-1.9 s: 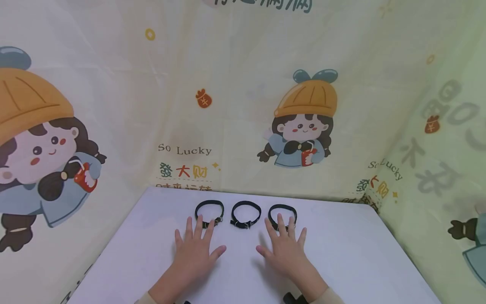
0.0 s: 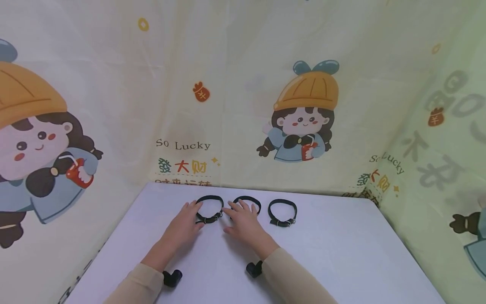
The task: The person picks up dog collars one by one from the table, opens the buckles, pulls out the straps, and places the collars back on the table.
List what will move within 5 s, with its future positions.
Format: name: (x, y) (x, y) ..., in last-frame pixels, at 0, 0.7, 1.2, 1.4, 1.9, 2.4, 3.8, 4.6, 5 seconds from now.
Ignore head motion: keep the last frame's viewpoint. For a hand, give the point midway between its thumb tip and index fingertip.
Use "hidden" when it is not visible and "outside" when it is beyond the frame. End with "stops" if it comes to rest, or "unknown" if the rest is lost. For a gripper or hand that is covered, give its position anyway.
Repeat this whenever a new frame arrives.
black dog collar: (210, 209) (210, 209) (210, 210) (209, 211) (210, 212) (211, 209) (220, 212) (226, 222) (228, 225)
left hand: (201, 215) (204, 217) (203, 220) (201, 221) (201, 220) (205, 215) (216, 208) (223, 207) (229, 213)
right hand: (222, 222) (215, 219) (214, 224) (213, 225) (213, 224) (215, 221) (226, 212) (232, 212) (234, 216)

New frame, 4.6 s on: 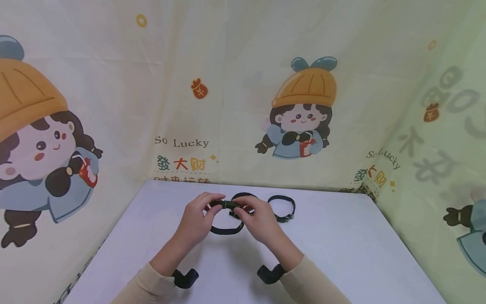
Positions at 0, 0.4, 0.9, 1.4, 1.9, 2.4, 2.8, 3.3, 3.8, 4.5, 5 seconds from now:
left hand: (223, 204) (229, 209) (229, 211) (232, 209) (231, 209) (230, 208) (231, 208) (235, 208) (234, 209) (235, 208) (235, 213)
right hand: (232, 208) (234, 212) (237, 211) (235, 207) (236, 208) (238, 206) (245, 201) (245, 200) stops

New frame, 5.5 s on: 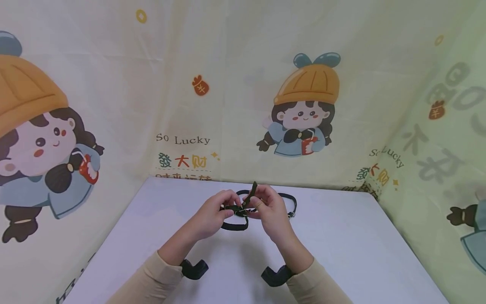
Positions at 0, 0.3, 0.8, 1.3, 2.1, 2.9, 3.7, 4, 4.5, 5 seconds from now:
black dog collar: (234, 217) (234, 217) (235, 219) (234, 219) (238, 215) (240, 216) (244, 223) (243, 225) (242, 221) (242, 233)
left hand: (236, 211) (236, 212) (237, 213) (234, 206) (233, 203) (227, 201) (234, 207) (239, 210) (232, 205) (220, 200)
right hand: (248, 196) (248, 196) (249, 195) (244, 198) (245, 204) (253, 204) (250, 206) (246, 209) (253, 206) (264, 202)

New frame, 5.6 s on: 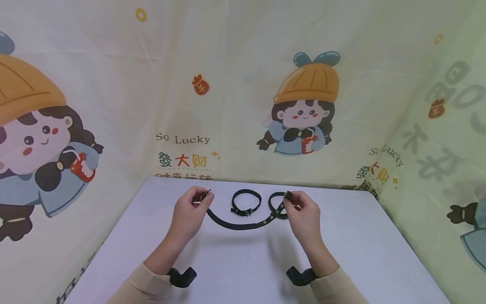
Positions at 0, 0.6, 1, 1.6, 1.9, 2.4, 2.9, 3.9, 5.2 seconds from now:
left hand: (210, 195) (194, 196) (187, 201) (183, 211) (184, 216) (186, 223) (184, 224) (177, 209) (225, 206)
right hand: (286, 200) (300, 204) (305, 208) (308, 217) (308, 221) (308, 228) (310, 231) (319, 219) (273, 210)

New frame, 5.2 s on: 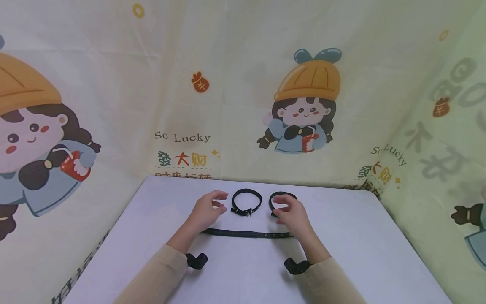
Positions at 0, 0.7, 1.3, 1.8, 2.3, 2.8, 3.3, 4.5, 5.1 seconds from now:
black dog collar: (247, 202) (247, 202) (247, 203) (247, 203) (248, 202) (248, 204) (250, 206) (250, 213) (249, 211)
left hand: (226, 203) (237, 206) (238, 212) (240, 213) (242, 210) (244, 206) (246, 204) (250, 201) (250, 200)
right hand: (274, 207) (257, 207) (248, 213) (249, 214) (252, 211) (255, 207) (257, 204) stops

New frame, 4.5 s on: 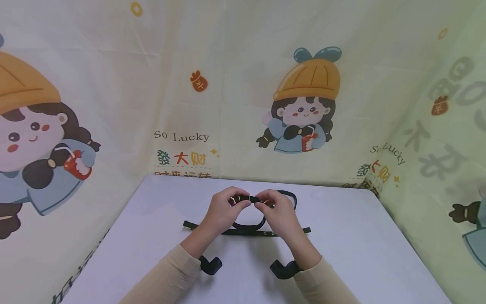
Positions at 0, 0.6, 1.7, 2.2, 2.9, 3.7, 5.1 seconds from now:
right hand: (255, 203) (256, 202) (256, 201) (257, 200) (259, 195) (258, 197) (263, 193)

